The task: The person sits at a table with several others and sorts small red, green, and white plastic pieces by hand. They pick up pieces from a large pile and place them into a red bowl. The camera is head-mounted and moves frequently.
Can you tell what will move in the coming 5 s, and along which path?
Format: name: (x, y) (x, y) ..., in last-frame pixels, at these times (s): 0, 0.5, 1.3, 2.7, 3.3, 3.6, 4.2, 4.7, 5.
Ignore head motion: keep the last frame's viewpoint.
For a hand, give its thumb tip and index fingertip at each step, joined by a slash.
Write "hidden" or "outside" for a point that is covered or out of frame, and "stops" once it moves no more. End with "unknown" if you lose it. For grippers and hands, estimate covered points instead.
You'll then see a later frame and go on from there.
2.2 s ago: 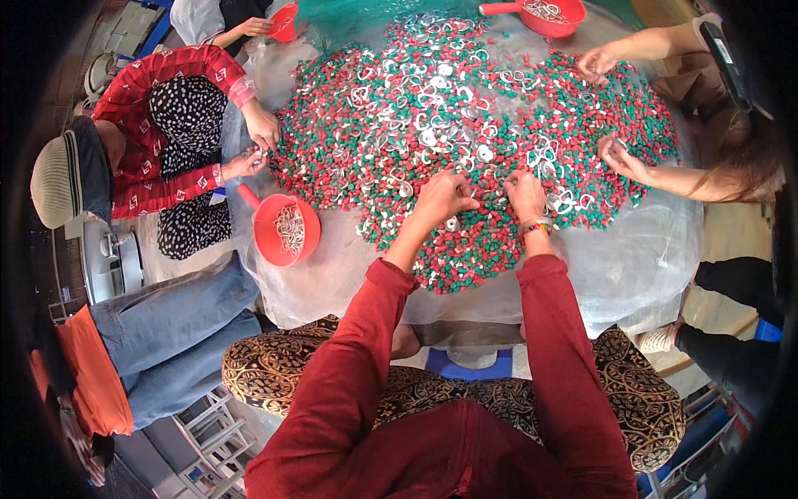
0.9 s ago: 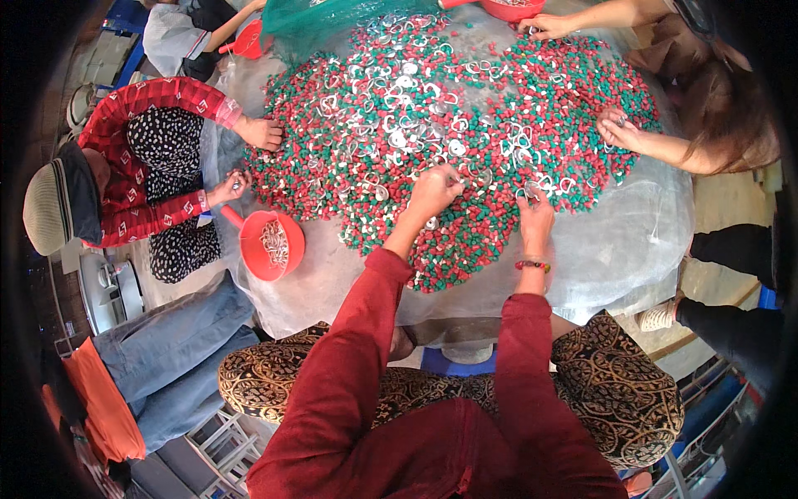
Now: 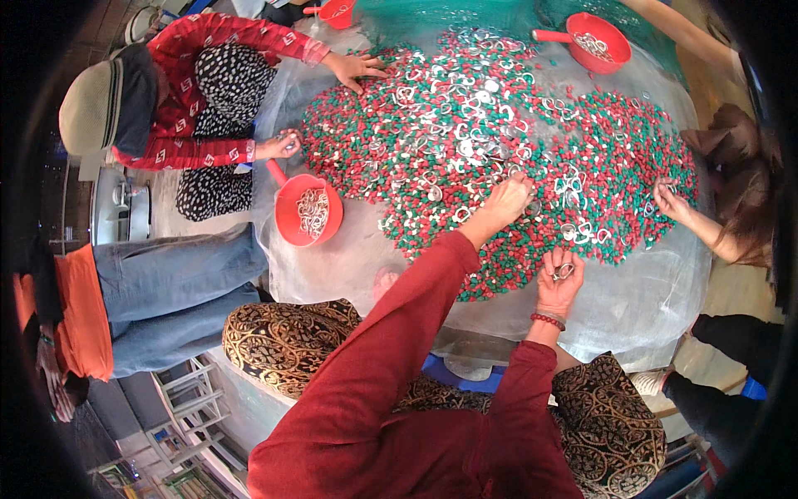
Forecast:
bunch of silver metal rings: (525, 191) (460, 237) (286, 209) hidden hidden hidden hidden hidden hidden
bunch of silver metal rings: (562, 269) (515, 243) hidden hidden hidden hidden hidden hidden hidden
small bunch of silver metal rings: hidden hidden hidden (434, 242) (441, 254) (446, 253) (497, 247) (472, 271) (452, 257)
left hand: (528, 196)/(524, 191) (446, 215)/(461, 218) (271, 204)/(278, 192) (426, 222)/(432, 232) (450, 235)/(452, 239) (456, 239)/(456, 243) (484, 224)/(504, 242) (479, 252)/(487, 253) (486, 244)/(497, 242)
right hand: (576, 254)/(568, 265) (527, 220)/(514, 217) (579, 202)/(590, 187) (545, 235)/(548, 222) (563, 236)/(560, 227) (546, 233)/(552, 230) (516, 241)/(516, 239) (566, 195)/(564, 187) (572, 208)/(578, 203)

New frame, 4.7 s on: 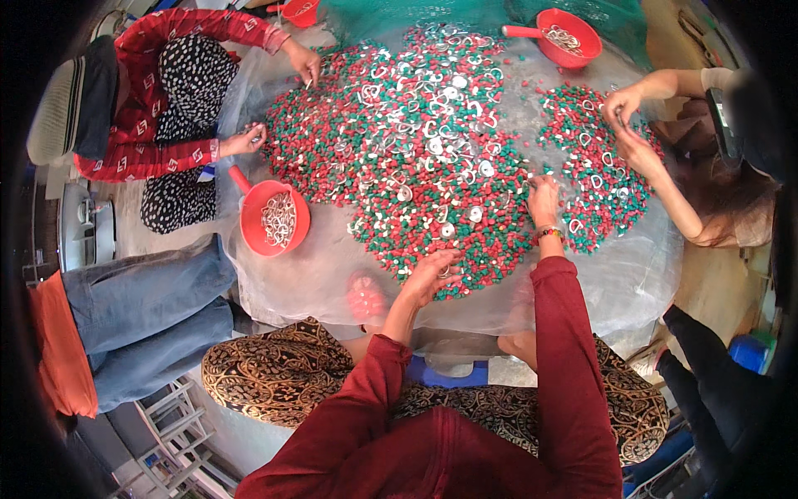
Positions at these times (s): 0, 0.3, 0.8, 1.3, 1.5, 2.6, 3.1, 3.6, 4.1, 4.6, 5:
small bunch of silver metal rings: (445, 271) (424, 258) (390, 238) hidden hidden hidden hidden hidden hidden hidden hidden
left hand: (451, 252)/(459, 252) (459, 243)/(469, 240) (370, 218)/(389, 213) (306, 216)/(317, 200) (337, 208)/(348, 195) (300, 225)/(314, 208) (321, 230)/(330, 221) (337, 226)/(344, 214) (324, 245)/(330, 234) (322, 246)/(328, 234) (407, 217)/(393, 203)
right hand: (535, 189)/(533, 181) (543, 202)/(549, 197) (424, 228)/(424, 206) (474, 228)/(471, 214) (472, 229)/(469, 215) (535, 218)/(554, 204) (535, 230)/(561, 211) (567, 253)/(597, 242) (592, 265)/(618, 262) (580, 258)/(613, 250) (543, 245)/(563, 220)

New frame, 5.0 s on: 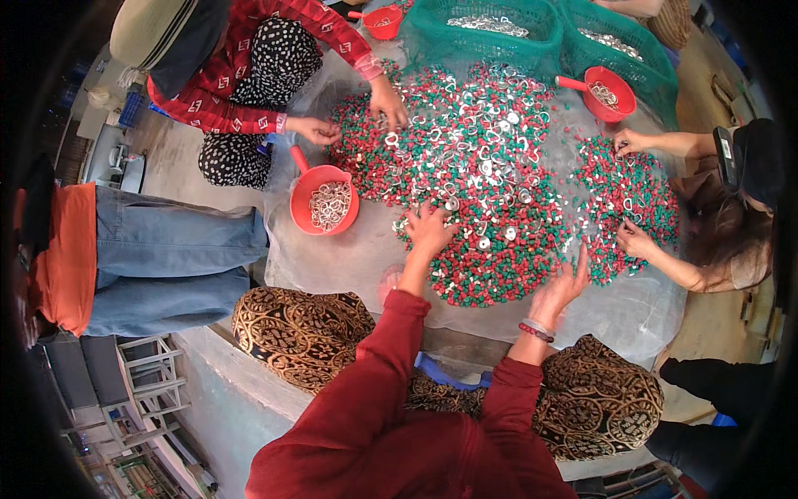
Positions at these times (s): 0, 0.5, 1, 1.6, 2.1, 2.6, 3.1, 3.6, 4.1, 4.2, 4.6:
handful of silver metal buckles: hidden hidden hidden hidden (539, 233) (555, 266) (564, 279) (557, 274) (560, 275) (559, 274) (550, 264)
left hand: (449, 225)/(438, 211) (458, 206)/(456, 189) (465, 215)/(464, 209) (421, 221)/(427, 215) (481, 212)/(481, 204) (494, 244)/(491, 234) (464, 231)/(457, 226) (458, 216)/(449, 222) (438, 204)/(433, 205) (448, 215)/(446, 207) (475, 217)/(465, 216)
right hand: (566, 261)/(584, 242) (542, 253)/(551, 237) (540, 249)/(541, 237) (506, 212)/(506, 205) (539, 232)/(541, 228) (567, 263)/(567, 255) (580, 267)/(579, 258) (572, 259)/(571, 250) (575, 258)/(573, 248) (574, 256)/(572, 248) (563, 246)/(557, 234)

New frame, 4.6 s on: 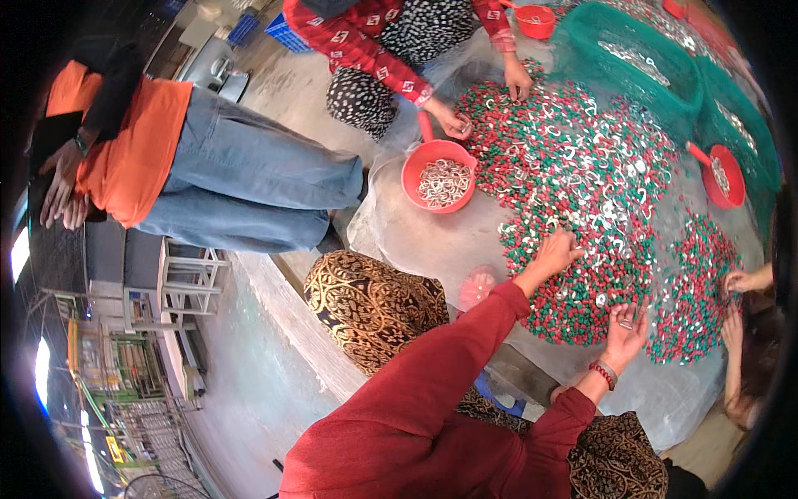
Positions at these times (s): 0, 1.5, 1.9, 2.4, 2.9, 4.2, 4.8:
handful of silver metal buckles: (627, 323) (645, 334) (644, 328) (639, 331) hidden (601, 322) (590, 317)
left hand: (579, 250)/(569, 245) (558, 280)/(562, 276) (550, 255)/(546, 244) (551, 266)/(549, 257) (574, 262)/(569, 257) (577, 275)/(582, 274) (606, 311)/(613, 300)
right hand: (645, 311)/(643, 296) (655, 325)/(669, 316) (652, 318)/(661, 309) (649, 318)/(657, 308) (587, 293)/(580, 279) (616, 313)/(609, 314) (608, 307)/(602, 298)

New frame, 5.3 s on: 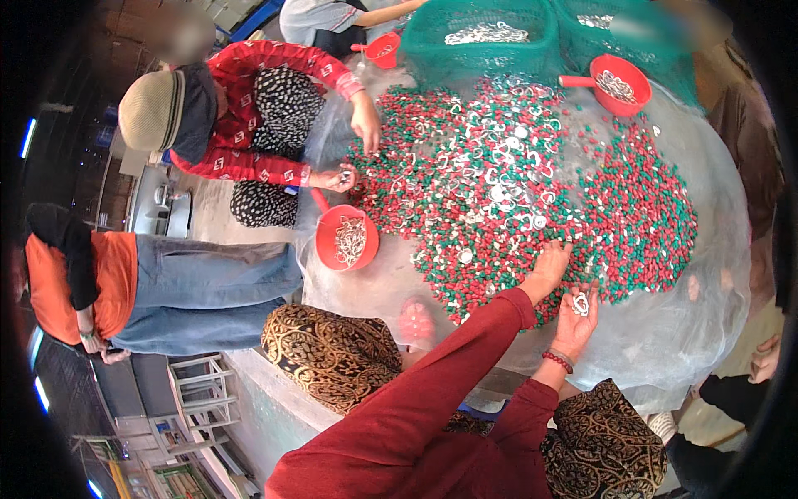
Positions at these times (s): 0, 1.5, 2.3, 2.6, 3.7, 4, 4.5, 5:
handful of silver metal buckles: (580, 304) (522, 295) (532, 290) (521, 277) (560, 149) hidden hidden hidden
left hand: (558, 257)/(562, 248) (496, 227)/(494, 215) (498, 248)/(500, 238) (476, 232)/(471, 220) (451, 262)/(449, 255) (460, 260)/(450, 258) (531, 280)/(533, 264) (470, 268)/(473, 268)
right hand: (595, 295)/(597, 279) (532, 277)/(526, 264) (542, 274)/(534, 260) (527, 267)/(521, 255) (567, 138)/(559, 137) (648, 143)/(647, 136) (587, 271)/(584, 261) (580, 283)/(576, 275)

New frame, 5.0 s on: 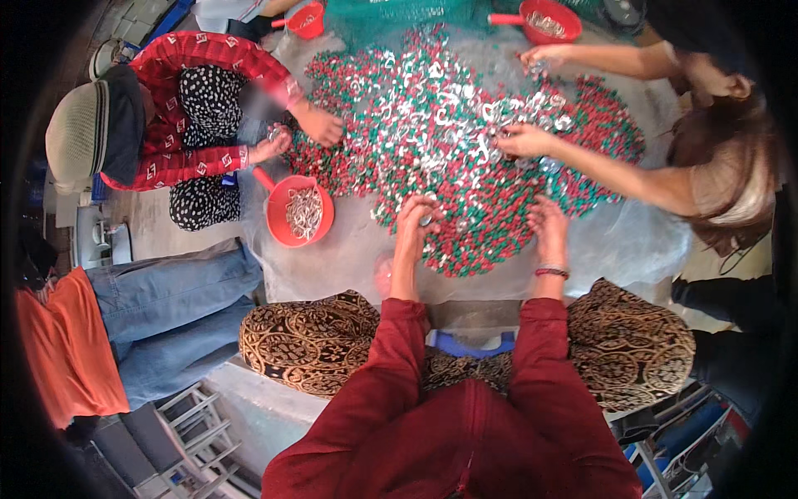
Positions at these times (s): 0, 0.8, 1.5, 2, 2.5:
silver metal rings and discs: (425, 218) (416, 221) (420, 185) (509, 239) (494, 237)
left hand: (433, 208)/(435, 208) (427, 214)/(420, 215) (433, 189)/(425, 189) (497, 183)/(496, 171) (484, 159)/(482, 150)
right hand: (544, 203)/(538, 197) (511, 204)/(505, 196) (502, 214)/(494, 207) (518, 211)/(505, 203) (513, 217)/(504, 203)

